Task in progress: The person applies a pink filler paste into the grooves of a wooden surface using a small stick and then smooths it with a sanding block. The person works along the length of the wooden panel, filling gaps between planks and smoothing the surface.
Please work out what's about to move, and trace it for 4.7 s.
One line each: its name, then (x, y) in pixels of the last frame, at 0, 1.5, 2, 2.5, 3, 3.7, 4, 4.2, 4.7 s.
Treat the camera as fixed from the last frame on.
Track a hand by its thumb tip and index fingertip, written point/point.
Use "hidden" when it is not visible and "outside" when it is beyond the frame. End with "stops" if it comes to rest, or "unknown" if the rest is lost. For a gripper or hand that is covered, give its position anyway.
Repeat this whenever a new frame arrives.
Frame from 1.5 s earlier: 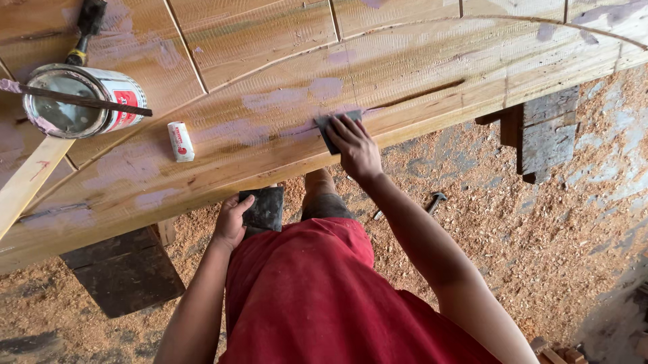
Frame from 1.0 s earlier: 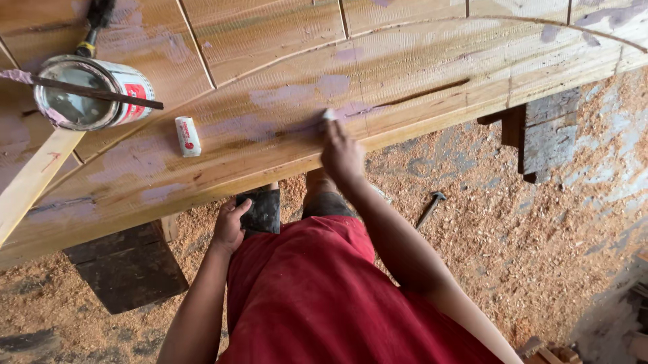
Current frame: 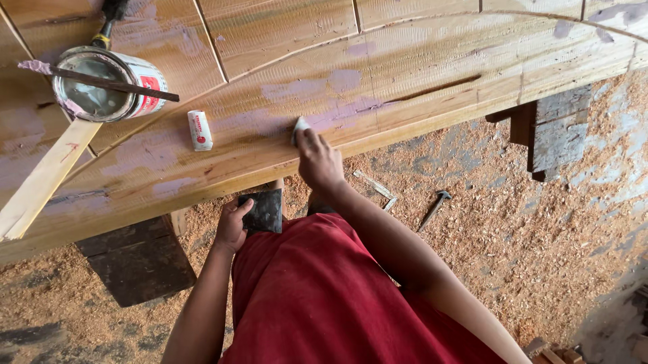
large grey metal scraper plate: (260, 211) (272, 205) (268, 207) (272, 202) (268, 205) (282, 190) (297, 159) (315, 141) (330, 135)
small dark putty scraper: (301, 130) (319, 142) (388, 111) (392, 125) (367, 118) (371, 134) (362, 128) (359, 128) (368, 138)
left hand: (252, 201)/(255, 198) (263, 194)/(266, 187) (258, 197)/(261, 192) (261, 192)/(266, 188) (256, 195)/(260, 194) (271, 180)/(274, 178) (287, 147)/(291, 151) (311, 136)/(307, 128) (324, 133)/(318, 124)
right hand: (310, 151)/(302, 128) (326, 151)/(311, 135) (396, 114)/(385, 103) (408, 133)/(398, 127) (383, 120)/(370, 118) (390, 139)/(374, 131) (380, 132)/(365, 127) (380, 137)/(365, 131) (379, 144)/(367, 135)

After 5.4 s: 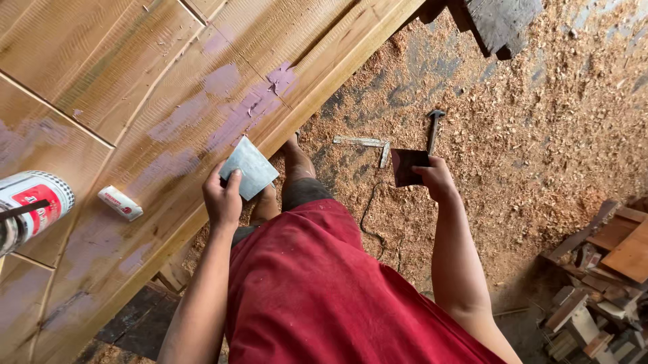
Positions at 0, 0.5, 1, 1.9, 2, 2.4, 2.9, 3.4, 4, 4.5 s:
large grey metal scraper plate: (248, 168) (229, 165) (203, 199) (213, 203) (213, 202) (209, 208) (211, 206) (209, 209) (217, 208) (215, 213)
small dark putty scraper: (409, 167) (313, 115) (233, 114) (276, 89) (266, 98) (239, 143) (259, 134) (250, 105) (286, 73) (211, 161)
left hand: (237, 170)/(237, 159) (218, 167)/(217, 155) (189, 206)/(185, 193) (202, 210)/(198, 199) (200, 210)/(197, 199) (195, 214)/(194, 204) (201, 213)/(197, 201) (199, 217)/(196, 207) stops
right hand: (414, 167)/(410, 162) (318, 118)/(311, 109) (244, 131)/(237, 114) (275, 83)/(277, 80) (265, 94)/(266, 92) (250, 142)/(229, 144) (266, 124)/(254, 125) (253, 107)/(236, 110) (294, 77)/(286, 65) (233, 160)/(209, 152)

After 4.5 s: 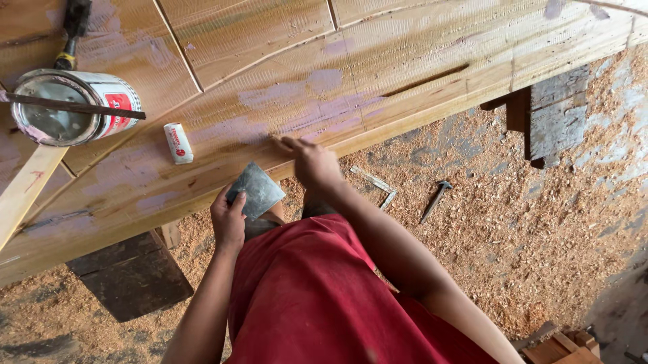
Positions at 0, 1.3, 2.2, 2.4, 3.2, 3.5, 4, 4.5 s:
large grey metal scraper plate: (255, 191) (293, 153) (354, 169) (353, 176) (373, 166) (379, 158) (384, 155) (367, 174)
small dark putty scraper: (282, 144) (400, 43) (402, 73) (390, 89) (441, 83) (446, 82) (472, 85) (394, 80)
left hand: (242, 191)/(242, 180) (280, 157)/(278, 145) (347, 180)/(338, 171) (345, 186)/(337, 178) (365, 173)/(359, 162) (371, 165)/(365, 153) (375, 161)/(368, 150) (357, 182)/(351, 174)
right hand: (302, 152)/(284, 135) (395, 50)/(381, 40) (411, 74)/(398, 70) (404, 89)/(393, 86) (449, 90)/(436, 83) (461, 85)/(444, 84) (483, 86)/(468, 82) (403, 104)/(396, 77)

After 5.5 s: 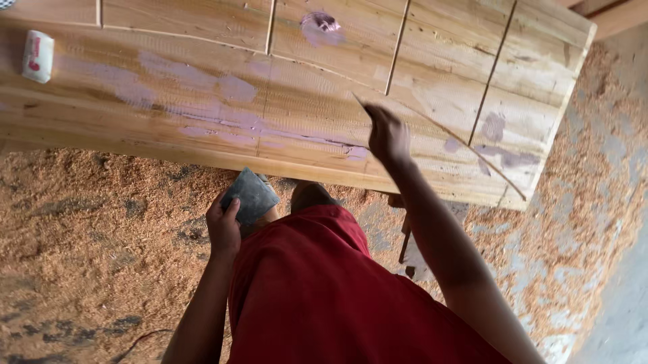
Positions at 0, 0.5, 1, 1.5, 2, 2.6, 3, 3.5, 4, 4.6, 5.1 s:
large grey metal scraper plate: (248, 196) (268, 207) (279, 218) (292, 205) (289, 210) (279, 214) (270, 209) (288, 208) (297, 205) (346, 177) (376, 165)
small dark putty scraper: (363, 105) (340, 64) (316, 138) (379, 160) (321, 143) (306, 152) (296, 133) (345, 135) (379, 140) (407, 147) (421, 176)
left hand: (236, 199)/(236, 188) (257, 212)/(251, 202) (269, 226)/(265, 216) (282, 213)/(279, 203) (280, 218)/(277, 209) (268, 220)/(265, 209) (260, 217)/(259, 207) (279, 213)/(276, 203) (288, 210)/(282, 198) (339, 186)/(338, 176) (360, 167)/(361, 149)
right hand: (375, 116)/(367, 108) (364, 62)/(337, 69) (334, 138)/(310, 140) (395, 159)/(371, 162) (334, 147)/(319, 135) (317, 166)/(308, 154) (307, 133)/(290, 134) (360, 139)/(342, 139) (395, 144)/(374, 146) (413, 157)/(408, 143) (424, 185)/(419, 166)

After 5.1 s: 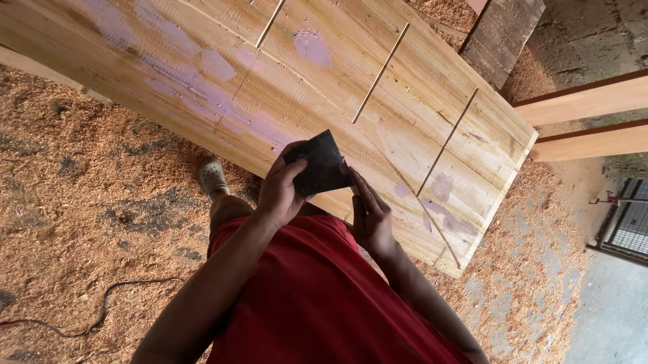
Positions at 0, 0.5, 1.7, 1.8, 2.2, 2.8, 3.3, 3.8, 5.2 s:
large grey metal scraper plate: (317, 165) (291, 151) (262, 117) (268, 111) (205, 44) (155, 71) (164, 69) (167, 67) (202, 99)
small dark putty scraper: (353, 183) (346, 168) (310, 108) (303, 108) (330, 179) (316, 188) (304, 177) (278, 162) (209, 132)
left hand: (301, 161)/(307, 146) (272, 146)/(281, 129) (245, 115)/(252, 95) (252, 106)/(263, 88) (186, 32)/(216, 20) (137, 54)/(172, 53) (149, 53)/(182, 53) (149, 52)/(183, 52) (188, 84)/(216, 82)
right hand: (355, 194)/(352, 170) (356, 169)/(340, 164) (313, 121)/(313, 98) (305, 127)/(308, 106) (333, 184)/(330, 177) (317, 183)/(318, 184) (304, 173)/(301, 177) (278, 154)/(274, 160) (199, 143)/(226, 124)

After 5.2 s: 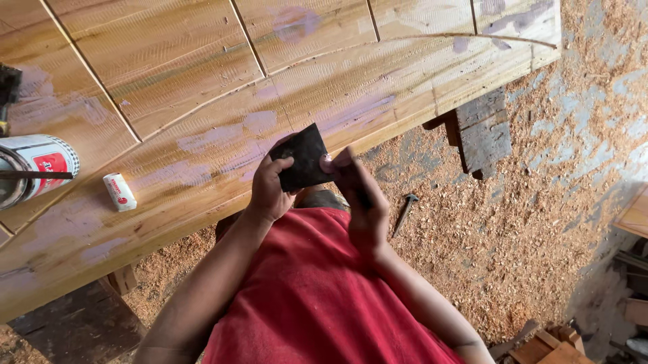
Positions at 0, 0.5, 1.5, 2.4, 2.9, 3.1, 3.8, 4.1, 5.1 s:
large grey metal scraper plate: (302, 159) (299, 162) (263, 164) (203, 187) (187, 210) (200, 201) (204, 189) (206, 185) (353, 67)
small dark putty scraper: (347, 177) (348, 167) (328, 140) (281, 161) (222, 191) (244, 195) (257, 171) (254, 198) (421, 50)
left hand: (288, 161)/(292, 138) (285, 162)/(297, 139) (249, 166)/(253, 145) (187, 192)/(190, 169) (170, 218)/(171, 194) (184, 208)/(184, 187) (186, 196)/(190, 172) (189, 190)/(194, 168) (342, 64)/(344, 54)
right hand: (350, 189)/(351, 162) (351, 179)/(350, 155) (338, 153)/(329, 138) (285, 179)/(287, 164) (235, 208)/(220, 189) (256, 206)/(239, 184) (272, 189)/(262, 171) (271, 195)/(255, 184) (427, 55)/(410, 39)

